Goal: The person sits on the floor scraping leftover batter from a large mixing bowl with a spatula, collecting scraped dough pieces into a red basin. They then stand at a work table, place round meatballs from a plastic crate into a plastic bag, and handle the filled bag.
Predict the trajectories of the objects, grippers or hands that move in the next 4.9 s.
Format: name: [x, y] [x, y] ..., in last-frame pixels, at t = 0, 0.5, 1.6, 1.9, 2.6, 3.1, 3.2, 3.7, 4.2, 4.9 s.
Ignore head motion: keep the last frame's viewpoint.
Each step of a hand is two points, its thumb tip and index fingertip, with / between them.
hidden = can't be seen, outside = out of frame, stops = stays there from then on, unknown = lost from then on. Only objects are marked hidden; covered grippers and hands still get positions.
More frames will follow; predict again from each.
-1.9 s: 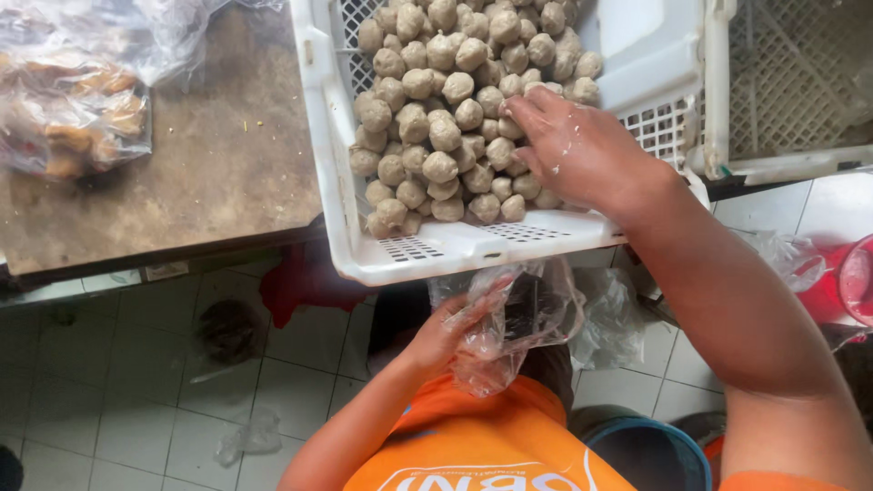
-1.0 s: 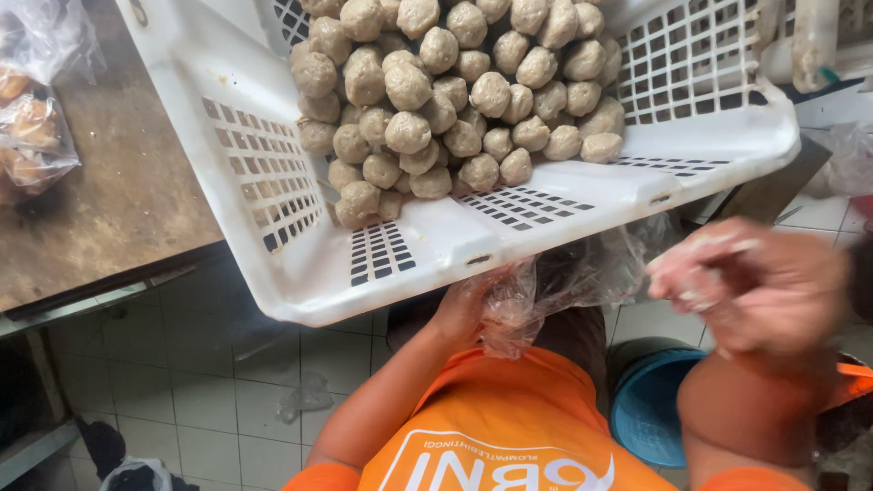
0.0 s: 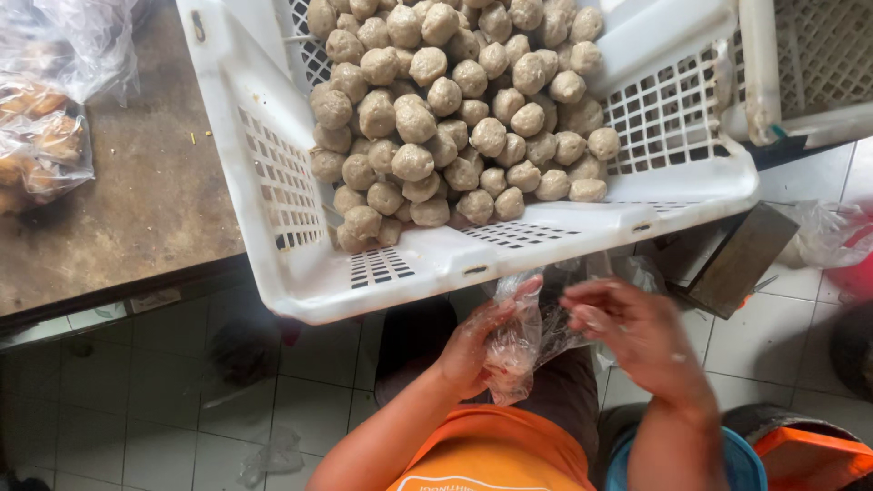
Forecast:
clear plastic bag: [535, 327] [550, 314] [532, 288] [540, 281] [536, 282] [584, 377] [569, 394] [570, 400] [539, 334] [548, 313]
left hand: [508, 304]/[540, 282] [511, 296]/[546, 270] [519, 273]/[553, 256] [521, 259]/[553, 238] [513, 269]/[546, 253] [538, 352]/[583, 338] [550, 374]/[596, 357] [524, 380]/[572, 344] [513, 320]/[543, 302] [507, 299]/[538, 283]
right hand: [590, 314]/[586, 299] [564, 141]/[562, 83] [526, 290]/[520, 267] [533, 286]/[528, 267] [533, 284]/[518, 273] [658, 307]/[641, 303] [615, 171]/[601, 166] [566, 127]/[572, 123] [527, 346]/[519, 329] [541, 141]/[534, 118]

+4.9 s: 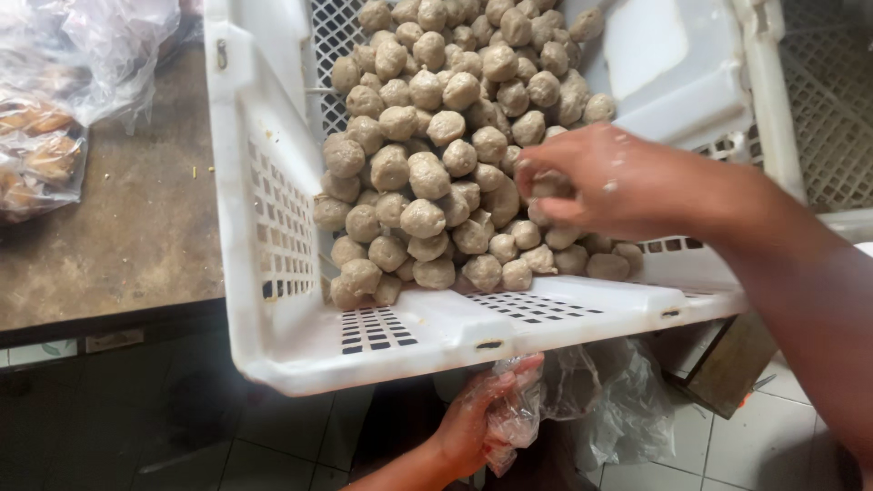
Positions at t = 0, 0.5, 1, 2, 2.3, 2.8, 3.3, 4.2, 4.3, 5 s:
clear plastic bag: [543, 396] [532, 395] [541, 405] outside [674, 339] [493, 269] [492, 235] [532, 261] [537, 260] [537, 210]
left hand: [501, 375]/[534, 361] [505, 370]/[536, 350] [504, 391]/[538, 371] outside unknown
right hand: [547, 213]/[540, 191] [586, 406]/[571, 365] [596, 182]/[595, 129] outside/[601, 476] outside/[735, 287] [596, 265]/[562, 245] [516, 145]/[509, 126] [669, 384]/[636, 347] [699, 302]/[657, 287] [634, 88]/[617, 85]

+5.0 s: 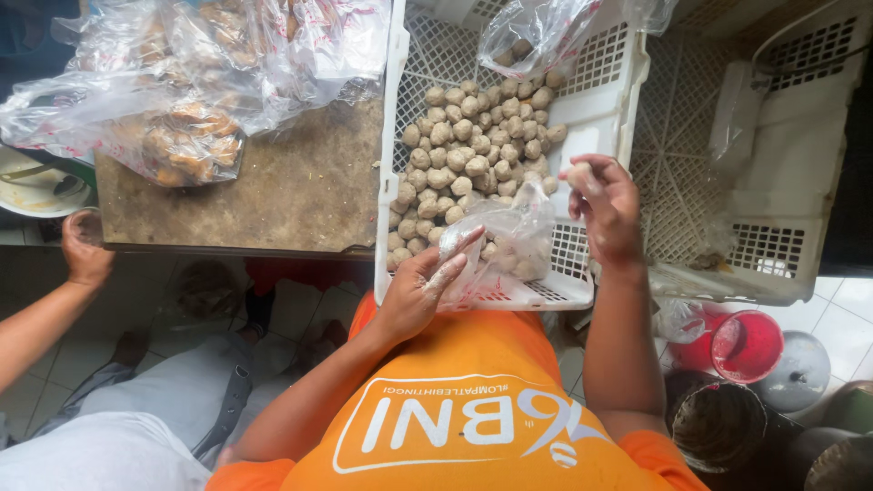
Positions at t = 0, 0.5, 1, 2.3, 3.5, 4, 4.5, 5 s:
clear plastic bag: [498, 248] [487, 257] [495, 247] [493, 247] [494, 231] [494, 252] [503, 246] [486, 241]
left hand: [463, 262]/[480, 233] [456, 269]/[464, 221] [484, 287]/[487, 262] [435, 281]/[452, 253] [474, 273]/[493, 260] [448, 314]/[461, 305] [464, 299]/[483, 264] [443, 297]/[466, 279]
right hand: [570, 180]/[566, 168] [519, 294]/[516, 259] [508, 185]/[511, 162] [541, 185]/[549, 168] [495, 280]/[501, 228] [537, 193]/[542, 180] [557, 175]/[559, 164] [532, 166]/[530, 161]

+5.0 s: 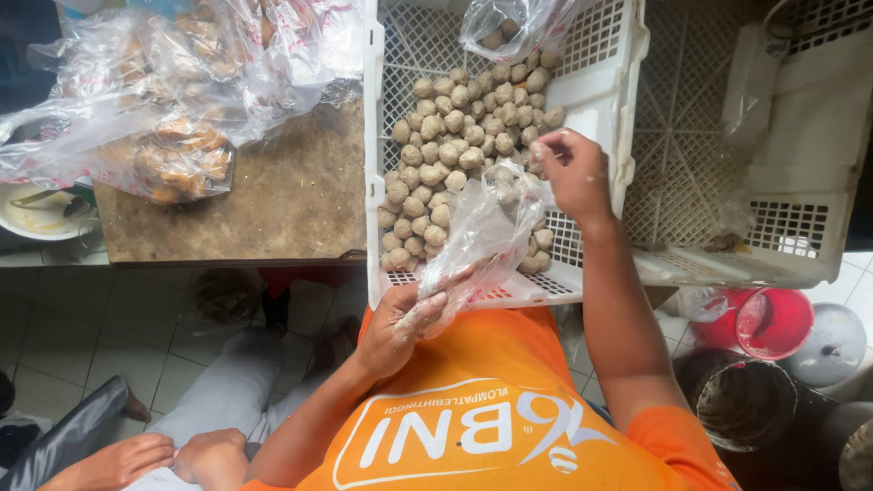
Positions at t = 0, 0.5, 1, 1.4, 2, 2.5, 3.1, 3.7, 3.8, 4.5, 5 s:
left hand: [443, 299]/[466, 278] [439, 296]/[458, 272] [434, 299]/[454, 265] [420, 293]/[433, 255] [425, 299]/[442, 267] [440, 301]/[460, 274] [445, 292]/[464, 264] [446, 301]/[463, 271] [442, 296]/[459, 260] [432, 286]/[448, 245] [423, 284]/[443, 243]
right hand: [531, 154]/[530, 149] [526, 145]/[528, 124] [483, 274]/[492, 231] [540, 160]/[534, 154] [502, 149]/[515, 127] [547, 221]/[523, 215] [553, 242]/[538, 237] [539, 126]/[544, 111] [539, 129]/[549, 118] [514, 153]/[509, 142] [511, 126]/[509, 111]

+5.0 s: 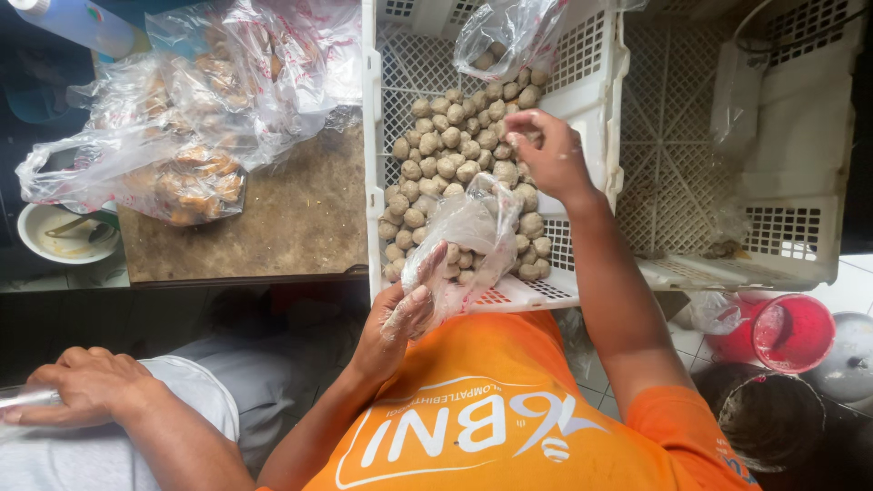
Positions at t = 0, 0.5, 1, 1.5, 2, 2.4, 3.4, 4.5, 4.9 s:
clear plastic bag: [467, 245] [478, 242] [457, 248] [462, 246] [458, 247] [456, 254] stops
left hand: [424, 294]/[443, 255] [429, 288]/[447, 248] [402, 279]/[427, 259] [412, 280]/[437, 258] [409, 274]/[431, 246] [412, 285]/[434, 257] [396, 277]/[417, 248] [386, 266]/[404, 234] [397, 265]/[413, 235]
right hand: [507, 144]/[504, 130] [515, 151]/[511, 136] [521, 150]/[517, 132] [521, 146]/[523, 133] [490, 201]/[482, 204] [461, 178]/[467, 162] [451, 182]/[450, 154] [493, 179]/[490, 154] [498, 194]/[495, 180]

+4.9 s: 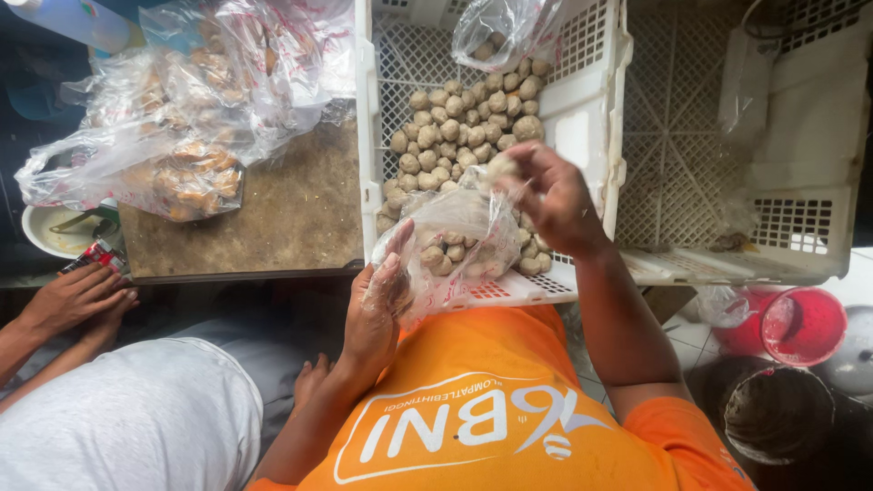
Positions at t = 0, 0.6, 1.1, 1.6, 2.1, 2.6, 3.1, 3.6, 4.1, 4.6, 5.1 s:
clear plastic bag: [450, 245] [460, 245] [435, 259] [448, 290] [438, 267] [458, 257] [461, 265] [461, 258] [466, 261] [466, 257] [466, 251]
left hand: [395, 261]/[412, 230] [408, 252]/[424, 213] [340, 261]/[340, 229] [368, 330]/[363, 301] [369, 296]/[393, 304] [422, 302]/[424, 320] [396, 294]/[405, 293] [408, 293]/[412, 310] [416, 289]/[418, 310] [393, 278]/[396, 308] [397, 274]/[403, 302]
right hand: [497, 188]/[495, 173] [496, 227]/[500, 217] [519, 303]/[522, 292] [553, 274]/[544, 261] [508, 213]/[515, 195] [475, 270]/[466, 259] [532, 256]/[528, 244] [506, 207]/[495, 183] [501, 239]/[499, 218] [498, 146]/[506, 115] [503, 133]/[506, 124]

